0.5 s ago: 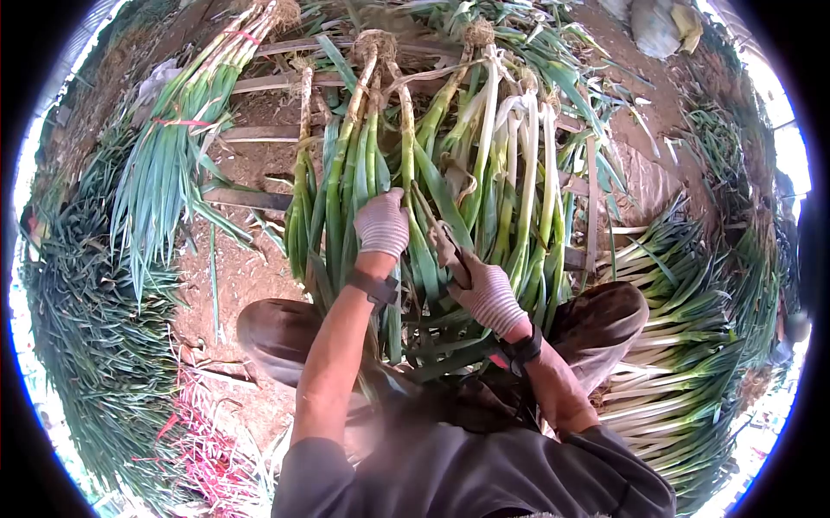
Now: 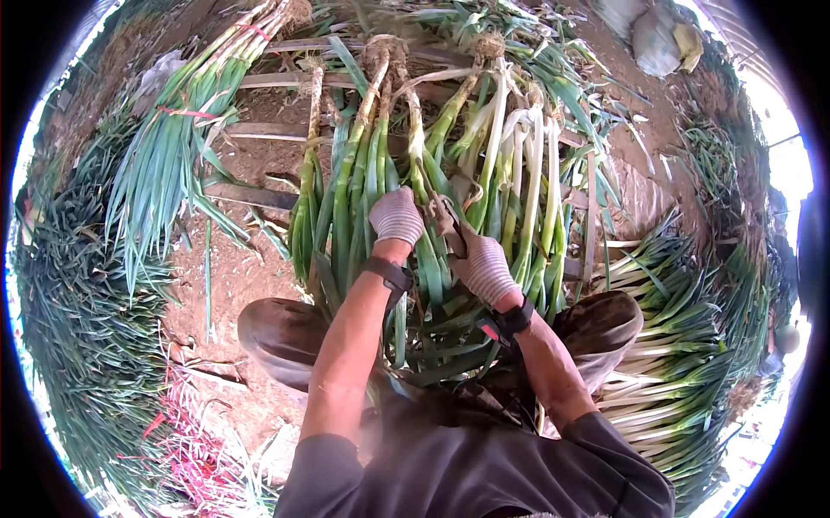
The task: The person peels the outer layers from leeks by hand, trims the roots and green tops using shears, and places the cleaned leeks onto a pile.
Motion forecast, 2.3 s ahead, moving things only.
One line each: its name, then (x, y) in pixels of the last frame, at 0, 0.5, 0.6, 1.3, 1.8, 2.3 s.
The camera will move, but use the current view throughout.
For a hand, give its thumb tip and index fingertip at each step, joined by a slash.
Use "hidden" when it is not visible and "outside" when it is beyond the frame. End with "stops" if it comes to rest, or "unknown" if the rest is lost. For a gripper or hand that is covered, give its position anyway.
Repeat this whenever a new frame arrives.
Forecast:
leek with long green leaves: (418, 181) (416, 172) (415, 170) (416, 168) (476, 198) (495, 192)
metal shears: (446, 221) (435, 162) (434, 153) (431, 131) (531, 226) (463, 188)
left hand: (416, 207)/(407, 201) (420, 208)/(409, 205) (422, 209)/(409, 204) (423, 210)/(408, 202) (462, 243)/(457, 232) (428, 178)/(421, 168)
right hand: (451, 256)/(461, 229) (443, 192)/(452, 177) (441, 183)/(449, 168) (435, 165)/(444, 155) (513, 256)/(528, 224) (466, 229)/(476, 213)

